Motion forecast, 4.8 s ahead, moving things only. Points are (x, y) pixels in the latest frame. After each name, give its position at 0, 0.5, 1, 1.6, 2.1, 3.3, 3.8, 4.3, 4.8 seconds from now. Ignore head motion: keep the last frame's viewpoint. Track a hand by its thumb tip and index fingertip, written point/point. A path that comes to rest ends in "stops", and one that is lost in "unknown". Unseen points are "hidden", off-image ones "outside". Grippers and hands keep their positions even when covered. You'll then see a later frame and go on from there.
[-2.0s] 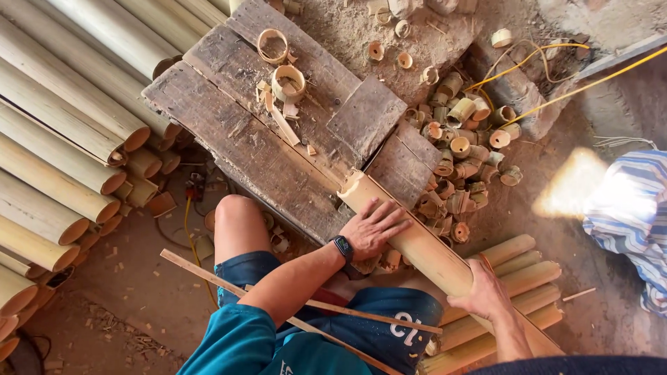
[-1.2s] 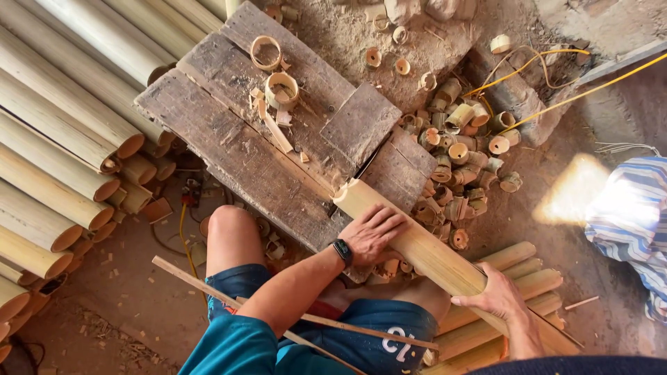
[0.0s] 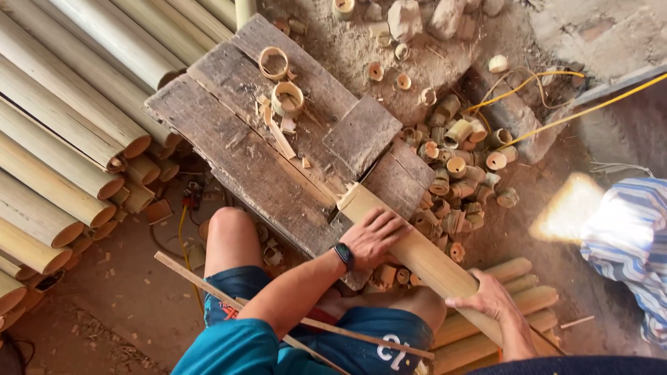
long smooth bamboo tube: (443, 273) (445, 274) (439, 265) (440, 265) (443, 275) (411, 310) (519, 263) (354, 254) (352, 278)
flat bamboo measuring stick: (544, 340) (549, 338) hidden hidden hidden hidden hidden (398, 239) (367, 270)
left hand: (393, 256)/(409, 222) (392, 263)/(408, 223) (391, 256)/(402, 209) (392, 248)/(409, 205) (394, 263)/(414, 219) (381, 323)/(404, 279) (494, 303)/(497, 226) (328, 246)/(327, 219) (286, 219)/(279, 204)
right hand: (450, 302)/(465, 271) (447, 305)/(468, 273) (444, 293)/(463, 264) (447, 281)/(459, 268) (454, 265)/(452, 279) unknown

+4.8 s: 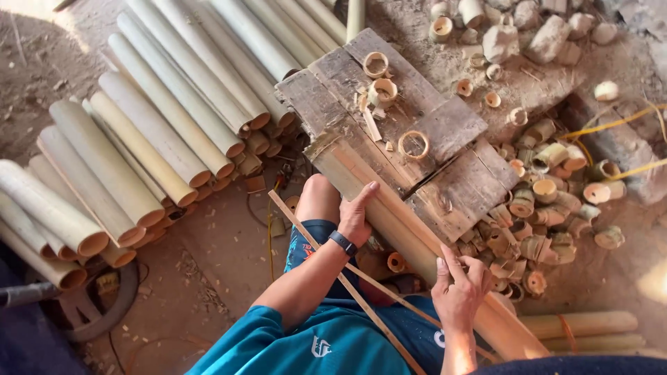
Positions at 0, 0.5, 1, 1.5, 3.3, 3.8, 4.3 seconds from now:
long smooth bamboo tube: (422, 250) (398, 235) (398, 238) (477, 277) (447, 230) (448, 233) (479, 259)
flat bamboo measuring stick: (438, 245) (409, 237) (409, 243) (486, 269) hidden hidden (495, 240)
left hand: (372, 186)/(366, 180) (342, 187)/(343, 182) (346, 187)/(345, 181) (429, 213)/(426, 218) (434, 246)/(458, 208) (442, 256)/(463, 210) (447, 259)/(468, 221)
right hand: (439, 262)/(444, 246) (447, 267)/(453, 262) (445, 271)/(450, 266) (466, 295)/(500, 270) unknown

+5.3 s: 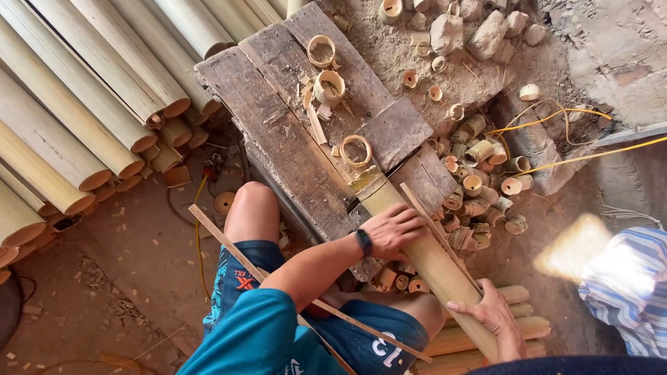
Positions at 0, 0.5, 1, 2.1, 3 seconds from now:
long smooth bamboo tube: (438, 271) (441, 266) (450, 273) (499, 360) (491, 369)
long thin bamboo measuring stick: (313, 302) (313, 302) (313, 302) (313, 302) (287, 316)
flat bamboo measuring stick: (464, 269) (464, 262) (469, 266) outside outside
left hand: (402, 268)/(425, 234) (404, 261)/(428, 219) (411, 260)/(435, 213) (382, 307)/(382, 292) (321, 356)/(306, 335)
right hand: (452, 306)/(474, 282) (449, 301)/(472, 282) (454, 304)/(470, 285) outside/(514, 364) outside

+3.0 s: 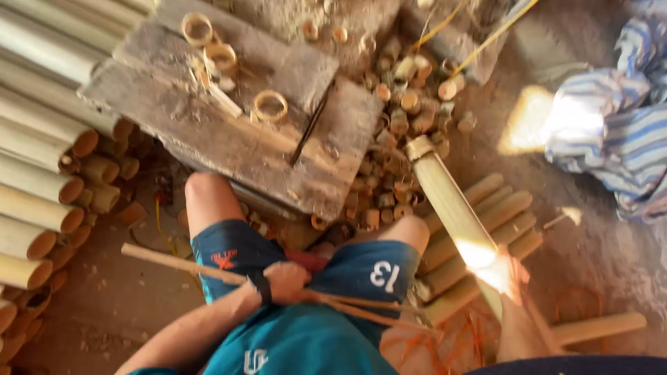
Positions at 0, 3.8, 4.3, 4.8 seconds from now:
streaked bamboo tube: hidden (488, 259) (491, 241) (439, 328)
long thin bamboo measuring stick: (279, 289) (314, 361) (302, 353) (289, 345)
short thin bamboo measuring stick: (339, 299) (329, 345) (337, 347) (349, 350)
flat bamboo measuring stick: (532, 312) (426, 319) (421, 286) outside
left hand: (319, 306)/(303, 297) (263, 337)/(266, 334) unknown
right hand: (476, 280)/(507, 262) (428, 307)/(420, 320) (418, 276)/(422, 286) outside

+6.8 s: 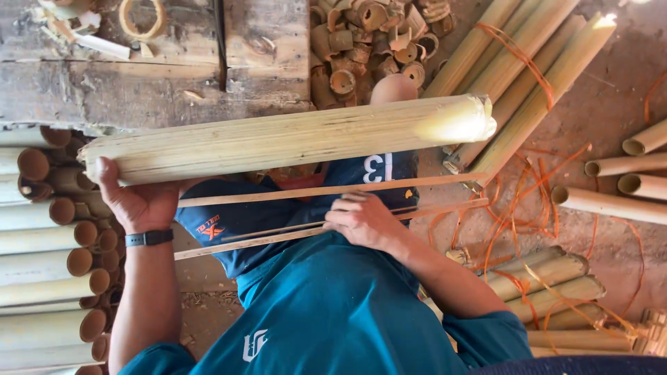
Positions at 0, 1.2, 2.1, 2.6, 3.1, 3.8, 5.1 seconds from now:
streaked bamboo tube: (287, 141) (368, 100) (360, 71) (353, 71) (347, 77) (346, 76) (356, 98)
short thin bamboo measuring stick: (318, 223) (431, 93) (435, 43) (467, 48) hidden hidden hidden
jagged bamboo end piece: hidden hidden hidden hidden hidden (223, 72) (236, 57)
left hand: (105, 166)/(124, 142) (309, 136)/(295, 102) (321, 105)/(301, 45) (310, 106)/(292, 41) (319, 105)/(300, 48) (308, 99)/(295, 51) (249, 152)/(213, 138)
right hand: (326, 233)/(331, 225) (367, 130)/(365, 65) (390, 109)/(391, 38) (398, 104)/(402, 49) (396, 105)/(404, 58) (389, 101)/(392, 70) (412, 143)/(417, 97)

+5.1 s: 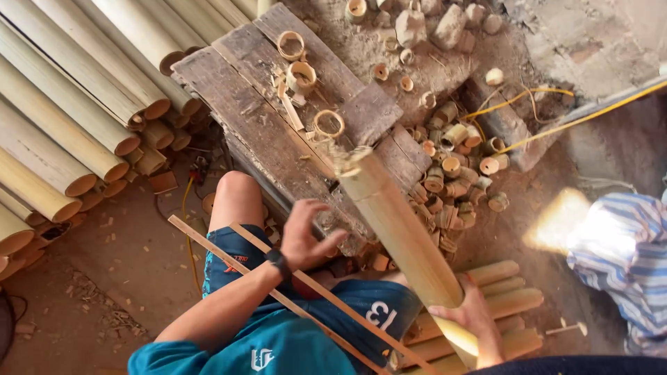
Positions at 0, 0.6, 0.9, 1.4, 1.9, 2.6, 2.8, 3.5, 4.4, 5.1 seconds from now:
streaked bamboo tube: (412, 250) (449, 289) (458, 296) (480, 294) (431, 277) (433, 285) (425, 285) (533, 274) (406, 258) (403, 238)
short thin bamboo measuring stick: hidden hidden hidden (486, 290) (433, 265) (432, 271) (426, 266) (545, 298) (424, 250) (419, 229)
thin bamboo ring: (328, 124) (328, 124) (328, 124) (328, 124) (328, 124) (328, 124) (328, 124) (328, 124) (328, 124) (421, 60)
jagged bamboo end piece: (356, 167) (418, 196) (450, 207) hidden hidden hidden hidden hidden hidden hidden
left hand: (346, 235)/(332, 209) (440, 210)/(414, 185) (455, 190)/(455, 193) (476, 248)/(470, 203) (367, 214)/(361, 192) (357, 214)/(351, 213) (353, 217)/(345, 216) (439, 263)/(445, 209) (375, 245)/(370, 241) (383, 108)/(389, 53)
right hand: (434, 310)/(447, 280) (450, 350)/(469, 329) (455, 368)/(482, 347) (457, 345)/(489, 330) (418, 276)/(435, 256) (408, 273)/(420, 260) (382, 286)/(373, 279) (497, 279)/(534, 268) (400, 282)/(423, 244) (396, 261)/(417, 227)

